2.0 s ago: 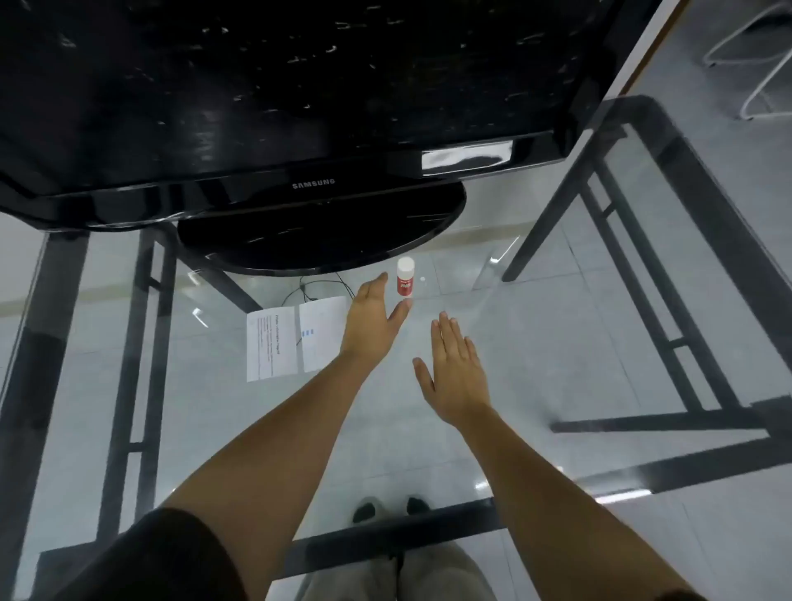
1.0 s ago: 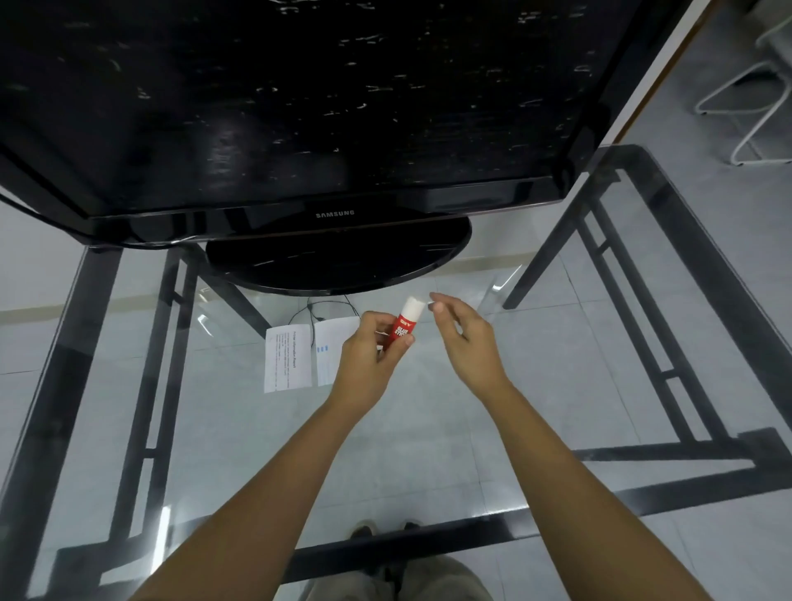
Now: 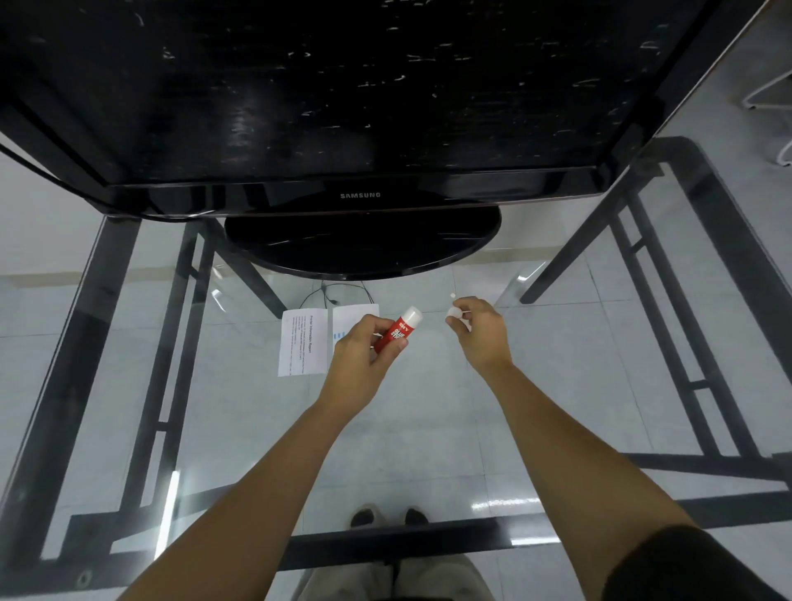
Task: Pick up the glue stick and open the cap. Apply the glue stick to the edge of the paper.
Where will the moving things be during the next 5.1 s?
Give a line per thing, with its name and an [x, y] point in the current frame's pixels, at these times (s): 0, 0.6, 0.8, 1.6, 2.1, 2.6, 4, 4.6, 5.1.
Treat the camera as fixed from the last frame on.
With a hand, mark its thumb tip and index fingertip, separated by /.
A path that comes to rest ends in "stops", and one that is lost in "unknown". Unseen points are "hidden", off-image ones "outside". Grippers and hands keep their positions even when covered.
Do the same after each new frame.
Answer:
red and white glue stick: [397, 331] [394, 329] [388, 314] [396, 323] [401, 338] [395, 338] [392, 350] [387, 355] [382, 347]
left hand: [403, 338]/[396, 328] [401, 336]/[393, 325] [395, 322]/[382, 308] [395, 350]/[372, 337] [386, 369]/[372, 357] [383, 371]/[366, 361] [371, 387]/[368, 377] [372, 393]/[359, 388] [365, 388]/[353, 381]
right hand: [449, 319]/[455, 305] [450, 312]/[460, 293] [447, 290]/[452, 282] [421, 299]/[414, 306] [401, 325]/[392, 331] [392, 331]/[384, 336] [389, 347]/[381, 346] [382, 351]/[376, 351] [376, 343]/[371, 345]

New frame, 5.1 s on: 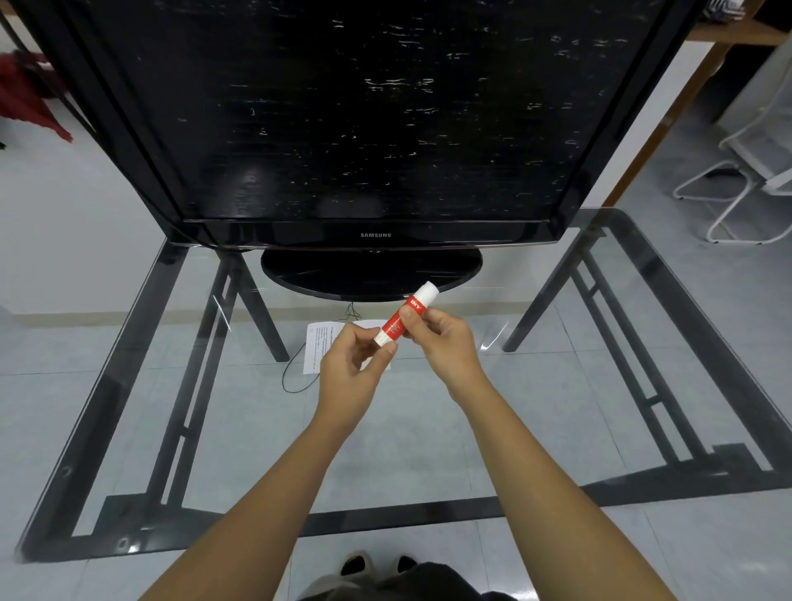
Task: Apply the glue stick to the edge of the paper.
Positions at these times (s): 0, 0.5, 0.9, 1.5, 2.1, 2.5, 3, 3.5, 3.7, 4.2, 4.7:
red and white glue stick: [405, 315] [392, 309] [357, 309] [346, 340] [341, 363] [360, 365] [367, 373] [365, 376] [364, 374] [361, 365] [376, 372]
white paper slip with blue marks: hidden hidden [365, 338] [376, 357] [389, 369] stops
left hand: [392, 344]/[383, 339] [382, 333]/[377, 320] [349, 328]/[346, 322] [337, 357]/[333, 351] [332, 357]/[333, 350] [370, 371]/[362, 358] [377, 383]/[371, 369] [373, 385]/[367, 369] [372, 384]/[365, 370] [371, 373]/[364, 363] [383, 379]/[376, 366]
right hand: [401, 310]/[395, 318] [392, 305]/[384, 313] [383, 342]/[390, 326] [383, 392]/[385, 367] [397, 392]/[399, 368] [396, 392]/[404, 364] stops

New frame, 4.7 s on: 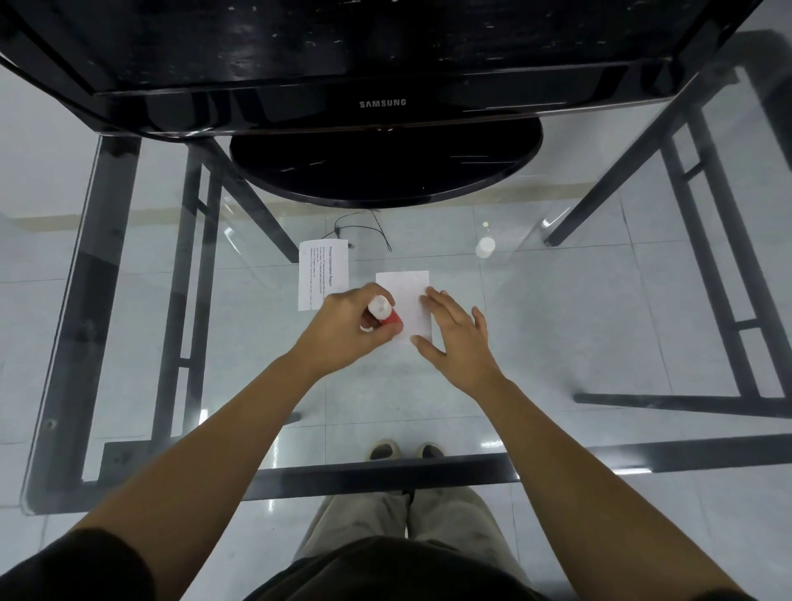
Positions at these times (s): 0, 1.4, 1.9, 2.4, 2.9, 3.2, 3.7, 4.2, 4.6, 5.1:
red and white glue stick: [387, 316] [394, 287] [396, 271] [399, 258] [415, 263] [411, 255] [406, 292] [408, 288] [409, 307] [400, 307]
left hand: [398, 324]/[387, 307] [406, 299]/[397, 282] [405, 277]/[395, 261] [411, 268]/[402, 252] [422, 268]/[415, 252] [419, 259]/[412, 246] [414, 301]/[407, 284] [417, 302]/[413, 284] [418, 321]/[415, 303] [409, 318]/[405, 301]
right hand: [416, 331]/[426, 294] [415, 331]/[426, 293] [414, 331]/[423, 298] [415, 331]/[425, 299] [415, 331]/[424, 300] [415, 332]/[425, 299] [412, 332]/[426, 308] [425, 377]/[424, 340] stops

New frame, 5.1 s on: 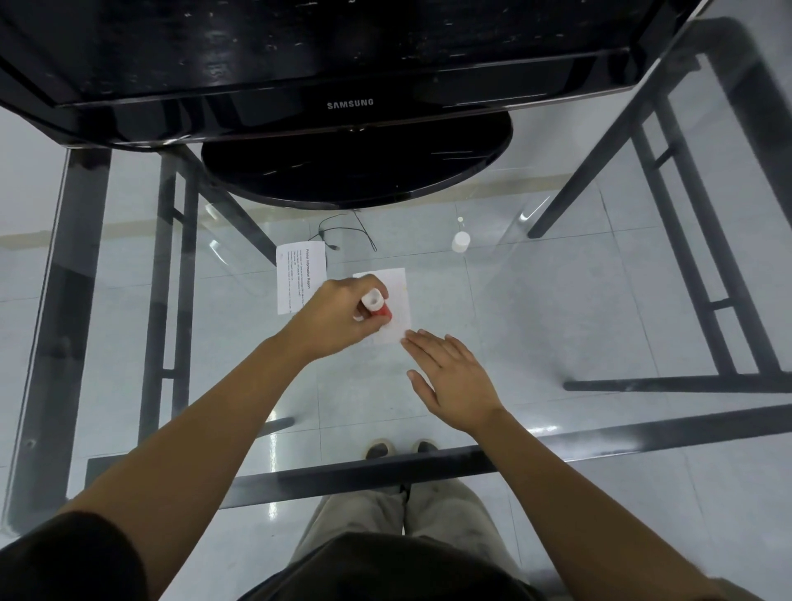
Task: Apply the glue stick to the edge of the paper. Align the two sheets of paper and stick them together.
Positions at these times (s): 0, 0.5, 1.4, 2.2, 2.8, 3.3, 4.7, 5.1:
red and white glue stick: [377, 306] [383, 285] [379, 260] [419, 230] [438, 223] stops
white paper slip with blue marks: [390, 307] [390, 307] [390, 307] [390, 307] [390, 307] [390, 307] [455, 303] [443, 311]
white paper slip with black text: [301, 276] [301, 276] [301, 276] [301, 276] [301, 276] [302, 275] [378, 306] [383, 305]
left hand: [386, 316]/[382, 300] [393, 294]/[389, 278] [389, 266]/[376, 255] [429, 243]/[420, 223] [434, 249]/[423, 206] [305, 313]/[296, 281] [370, 328]/[374, 300] [372, 317]/[373, 287]
right hand: [410, 370]/[406, 338] [411, 370]/[406, 338] [411, 369]/[405, 337] [449, 299]/[474, 265] [450, 299]/[476, 265] [398, 320]/[426, 291] [455, 321]/[458, 328] [452, 326]/[451, 301]

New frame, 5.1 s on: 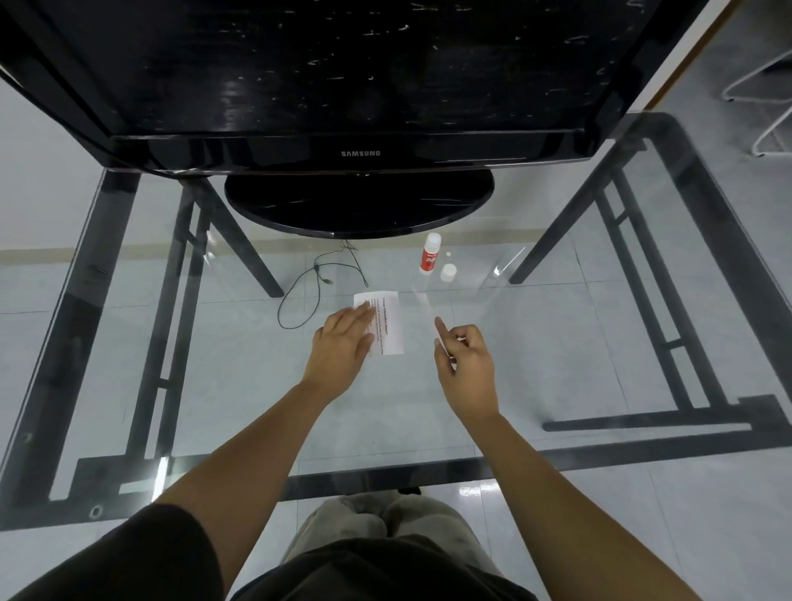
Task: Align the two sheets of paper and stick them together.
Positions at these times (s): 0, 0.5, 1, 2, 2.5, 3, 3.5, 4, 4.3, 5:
white paper slip with blue marks: [432, 322] [384, 321] [378, 337] [377, 319] [376, 317] [376, 315] [375, 314] [376, 315] [373, 314] [370, 309]
white paper slip with black text: [377, 322] [364, 338] [364, 338] hidden hidden hidden hidden hidden hidden hidden
left hand: [368, 333]/[370, 306] [367, 298]/[370, 307] [359, 311]/[363, 318] [351, 302]/[353, 303] [351, 301]/[351, 303] [350, 301]/[352, 304] [353, 303]/[347, 302] [354, 302]/[347, 298] [353, 303]/[349, 296] [355, 312]/[359, 295]
right hand: [438, 341]/[439, 320] [381, 345]/[385, 337] [405, 322]/[404, 308] [402, 311]/[398, 301] [404, 307]/[399, 298] [402, 307]/[398, 296] [400, 309]/[397, 297] [402, 311]/[398, 299] [390, 329]/[383, 302] [389, 325]/[384, 295]

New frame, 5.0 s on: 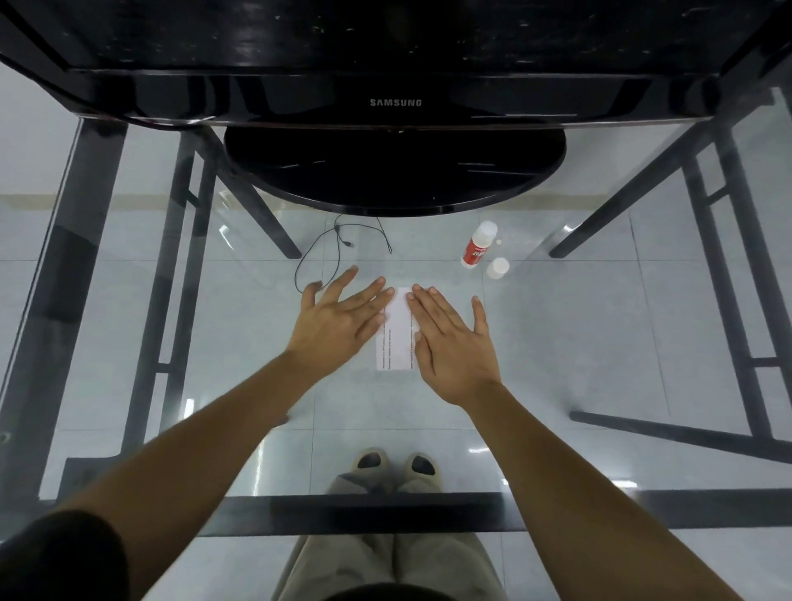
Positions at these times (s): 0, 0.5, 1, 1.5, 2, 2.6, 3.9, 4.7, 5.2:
left hand: [379, 314]/[384, 290] [374, 346]/[391, 312] [381, 397]/[394, 362] [390, 331]/[381, 289] stops
right hand: [420, 332]/[416, 292] [418, 332]/[416, 291] [418, 333]/[415, 292] [418, 332]/[422, 290] [409, 369]/[408, 324] [402, 389]/[412, 336] [444, 352]/[438, 304] [421, 338]/[422, 293] [422, 334]/[428, 291]

